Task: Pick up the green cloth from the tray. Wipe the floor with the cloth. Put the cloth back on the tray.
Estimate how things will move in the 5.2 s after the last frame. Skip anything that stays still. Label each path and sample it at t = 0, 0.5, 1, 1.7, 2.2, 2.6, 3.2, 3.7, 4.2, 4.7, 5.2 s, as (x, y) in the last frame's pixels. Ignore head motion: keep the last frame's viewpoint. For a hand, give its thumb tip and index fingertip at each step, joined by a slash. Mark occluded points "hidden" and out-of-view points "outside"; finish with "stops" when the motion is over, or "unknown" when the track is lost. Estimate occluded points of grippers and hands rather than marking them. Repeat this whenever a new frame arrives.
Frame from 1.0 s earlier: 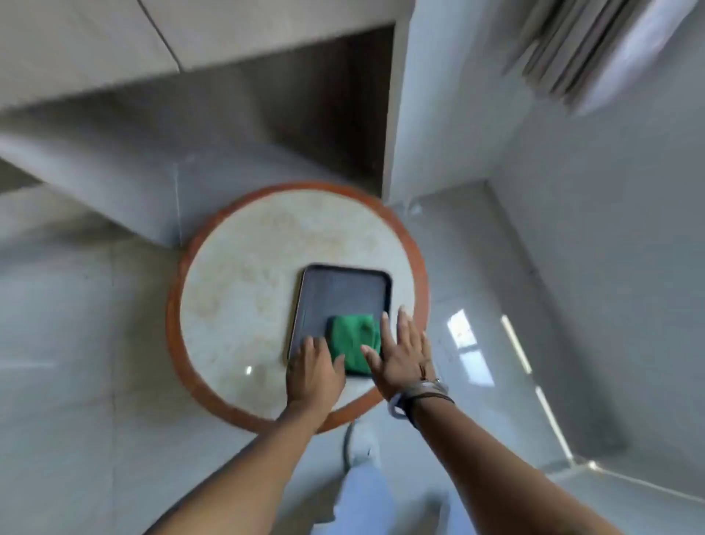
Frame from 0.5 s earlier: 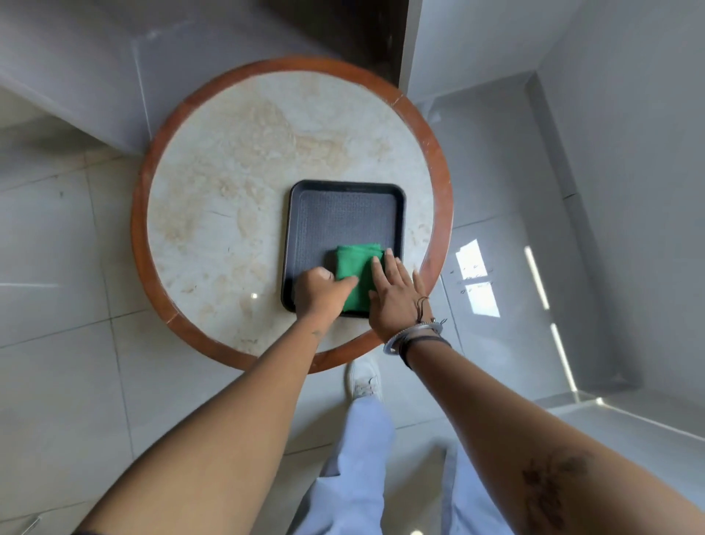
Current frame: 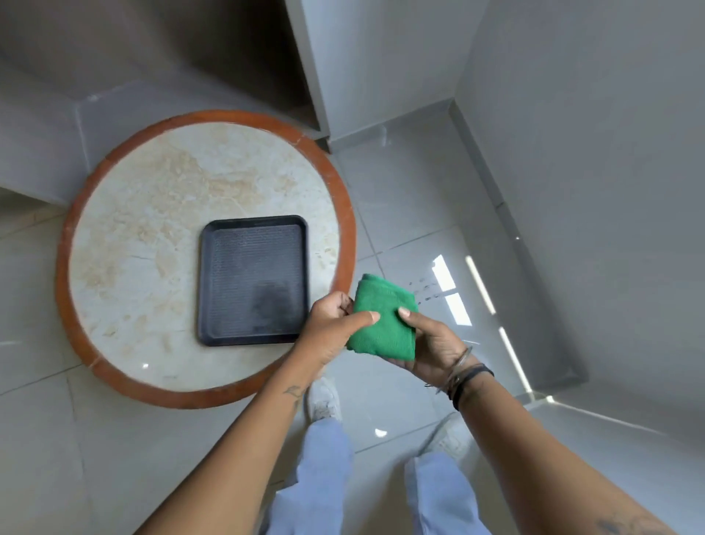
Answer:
folded green cloth: (383, 318) (444, 289) (414, 303) (421, 274) (442, 271) (438, 290) (449, 282) (406, 286) (417, 325) (425, 323) (353, 289)
left hand: (378, 317)/(359, 315) (393, 326)/(376, 285) (387, 330)/(379, 284) (386, 327)/(380, 282) (385, 327)/(380, 282) (385, 328)/(380, 282) (386, 328)/(380, 283) (385, 328)/(380, 283) (380, 325)/(379, 282) (404, 309)/(403, 309) (334, 315)/(328, 308)
right hand: (393, 314)/(378, 310) (445, 312)/(446, 290) (397, 322)/(412, 303) (406, 295)/(413, 278) (426, 291)/(438, 272) (425, 308)/(434, 292) (420, 292)/(441, 279) (406, 310)/(405, 290) (431, 346)/(420, 334) (438, 321)/(433, 319) (355, 294)/(361, 292)

